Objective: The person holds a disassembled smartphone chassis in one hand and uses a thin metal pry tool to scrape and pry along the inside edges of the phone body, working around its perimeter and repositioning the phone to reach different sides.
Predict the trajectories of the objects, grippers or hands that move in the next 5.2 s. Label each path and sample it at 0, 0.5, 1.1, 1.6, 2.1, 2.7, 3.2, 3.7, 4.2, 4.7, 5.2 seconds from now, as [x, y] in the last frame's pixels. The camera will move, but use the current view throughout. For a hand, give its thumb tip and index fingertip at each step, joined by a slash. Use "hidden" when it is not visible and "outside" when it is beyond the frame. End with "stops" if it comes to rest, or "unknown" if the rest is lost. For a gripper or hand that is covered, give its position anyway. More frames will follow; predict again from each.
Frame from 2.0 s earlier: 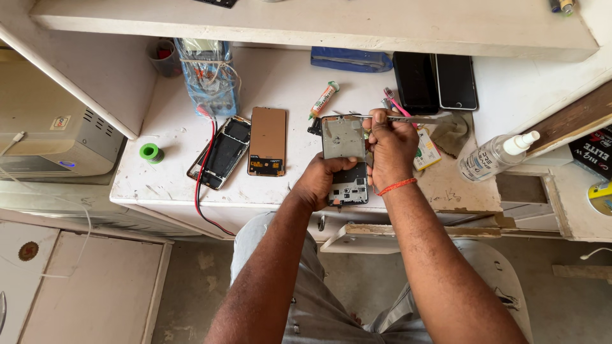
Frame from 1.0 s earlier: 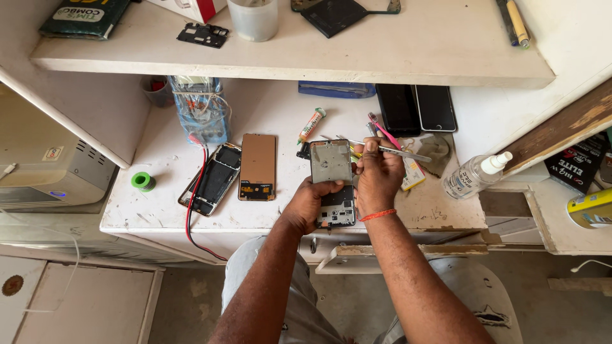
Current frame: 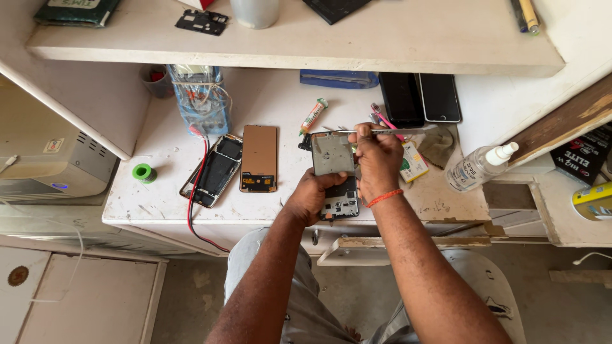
grey smartphone chassis: [335, 175] [350, 196] [373, 195] [372, 192] [367, 195] [366, 197] [369, 199] [366, 198] [368, 197] [367, 198] [363, 197]
thin metal pry tool: [382, 131] [391, 169] [416, 171] [412, 164] [412, 171] [412, 174] [409, 174] [404, 168] [412, 171] [407, 168] [403, 169]
left hand: [344, 174]/[351, 173] [356, 197]/[357, 194] [380, 196]/[381, 193] [379, 192]/[383, 189] [373, 195]/[376, 192] [373, 198]/[374, 194] [375, 199]/[378, 196] [372, 199]/[376, 196] [375, 197]/[378, 195] [375, 198]/[378, 195] [370, 198]/[372, 195]
right hand: [359, 127]/[357, 129] [376, 164]/[373, 164] [401, 164]/[399, 163] [395, 159]/[393, 158] [397, 163]/[393, 162] [396, 166]/[394, 165] [393, 167]/[390, 167] [387, 164]/[385, 165] [396, 165]/[394, 164] [390, 163]/[388, 163] [387, 162]/[384, 164]

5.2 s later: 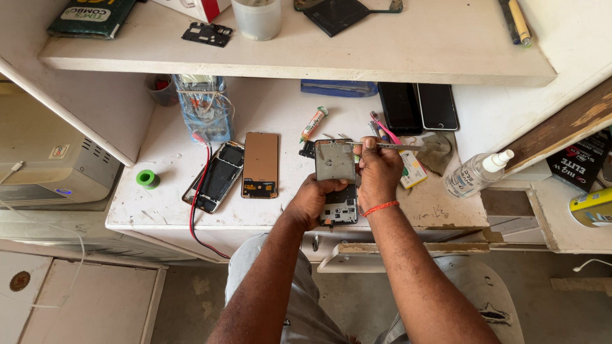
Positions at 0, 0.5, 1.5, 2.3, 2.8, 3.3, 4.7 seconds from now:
thin metal pry tool: [384, 146] [389, 149] [391, 153] [402, 155] [352, 157] [348, 156] [357, 158]
left hand: [345, 182]/[348, 180] [344, 183]/[347, 179] [352, 182]/[356, 180] [332, 161]/[347, 164] [327, 169]/[340, 172] [326, 172]/[338, 177] [331, 176]/[341, 179]
right hand: [366, 139]/[362, 141] [369, 142]/[367, 143] [372, 143]/[370, 142] [382, 145]/[382, 137] [339, 150]/[341, 143] [347, 157]/[349, 154] [342, 149]/[345, 151]

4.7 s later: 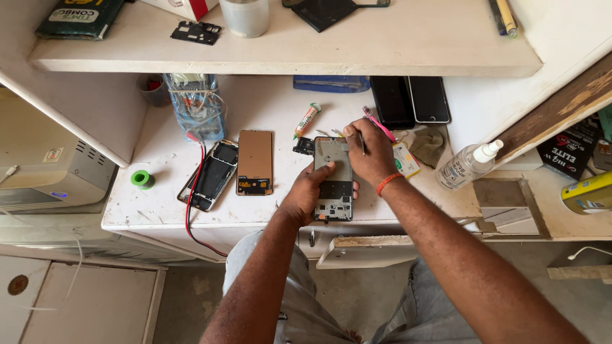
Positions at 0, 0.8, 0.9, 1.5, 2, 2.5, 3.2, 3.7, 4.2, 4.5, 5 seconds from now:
thin metal pry tool: [362, 141] [372, 159] [373, 163] [383, 177] [359, 155] [361, 152] [367, 145] [368, 144] [365, 146] [368, 146] [370, 146]
left hand: [332, 163]/[344, 166] [339, 162]/[350, 168] [339, 163]/[349, 168] [309, 147]/[349, 159] [307, 150]/[346, 160] [311, 150]/[346, 159] stops
right hand: [344, 131]/[348, 134] [353, 142]/[349, 147] [355, 148]/[351, 145] [366, 167]/[367, 141] [342, 152]/[342, 145] [345, 149]/[345, 141] [346, 144]/[348, 140] [346, 142]/[348, 139] [345, 144]/[347, 141] [347, 145]/[350, 142] [351, 145]/[353, 140]

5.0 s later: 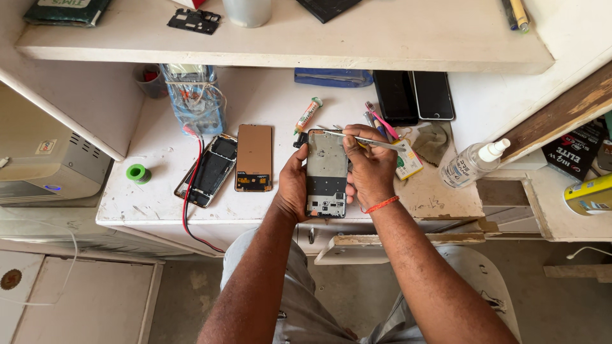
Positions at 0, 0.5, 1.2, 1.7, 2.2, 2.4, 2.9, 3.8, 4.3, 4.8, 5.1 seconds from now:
thin metal pry tool: [363, 140] [363, 138] [366, 140] [370, 130] [354, 111] [353, 111] [384, 121] [364, 119] [363, 117] [373, 125] [367, 123]
right hand: [344, 138]/[346, 134] [342, 134]/[344, 132] [345, 138]/[347, 135] [342, 133]/[341, 130] [334, 119]/[334, 118] [336, 119]/[334, 118] [358, 121]/[361, 118] [343, 120]/[345, 119] [340, 118]/[343, 117] [350, 125]/[352, 122] [344, 123]/[345, 122]

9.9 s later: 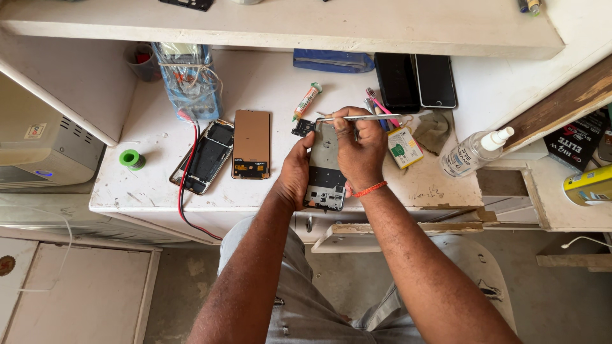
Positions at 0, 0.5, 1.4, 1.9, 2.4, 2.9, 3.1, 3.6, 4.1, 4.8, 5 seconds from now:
grey smartphone chassis: [328, 164] [330, 164] [333, 172] [335, 176] [337, 178] stops
thin metal pry tool: [360, 118] [367, 120] [356, 129] [365, 136] [363, 140] [368, 141] [369, 141] [369, 142] [368, 143] [377, 144] [363, 142]
left hand: [311, 132]/[338, 145] [313, 131]/[341, 147] [319, 142]/[346, 156] [320, 147]/[347, 160] [323, 149]/[345, 161] [325, 151]/[348, 162] stops
right hand: [333, 117]/[336, 117] [343, 118]/[345, 116] [338, 134]/[338, 133] [345, 135]/[347, 133] [344, 141]/[344, 140] [348, 140]/[349, 138] [347, 140]/[348, 138] [348, 140]/[350, 138] [348, 141]/[350, 140] [356, 141]/[356, 138] [354, 140]/[353, 130]

